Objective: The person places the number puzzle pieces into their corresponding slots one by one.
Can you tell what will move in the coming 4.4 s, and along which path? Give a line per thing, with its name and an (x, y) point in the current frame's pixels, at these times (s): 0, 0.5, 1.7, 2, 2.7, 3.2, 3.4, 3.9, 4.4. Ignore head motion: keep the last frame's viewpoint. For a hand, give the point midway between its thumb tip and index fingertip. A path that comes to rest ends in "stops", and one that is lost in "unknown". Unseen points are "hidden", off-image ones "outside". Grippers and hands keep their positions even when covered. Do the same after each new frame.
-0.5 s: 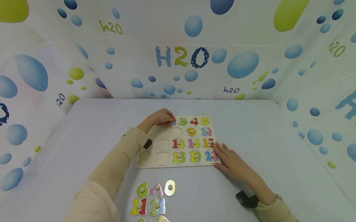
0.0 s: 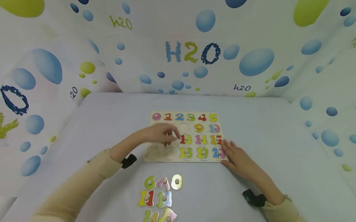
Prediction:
yellow number 8 piece: (176, 182) (177, 183) (186, 130) (186, 130) (187, 130) (187, 129) (187, 130) (187, 127) (187, 127)
pink number 7 piece: (164, 183) (164, 183) (164, 183) (164, 183) (164, 183) (164, 183) (164, 183) (164, 183) (172, 184)
left hand: (174, 139) (174, 183) (182, 128) (182, 128) (183, 130) (183, 130) (182, 129) (182, 136) (170, 182)

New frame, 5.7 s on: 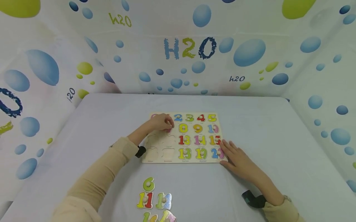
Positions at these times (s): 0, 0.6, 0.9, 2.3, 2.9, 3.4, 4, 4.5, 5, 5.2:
green number 6 piece: (149, 184) (147, 186) (148, 186) (153, 128) (155, 126) (154, 123) stops
yellow and red number 11 piece: (145, 200) (145, 200) (145, 200) (145, 200) (145, 200) (148, 201) (149, 151) (153, 138) (154, 136) (154, 135)
left hand: (168, 127) (145, 182) (144, 184) (151, 127) (152, 125) (146, 197) (148, 153) (151, 138) (155, 137) (164, 169)

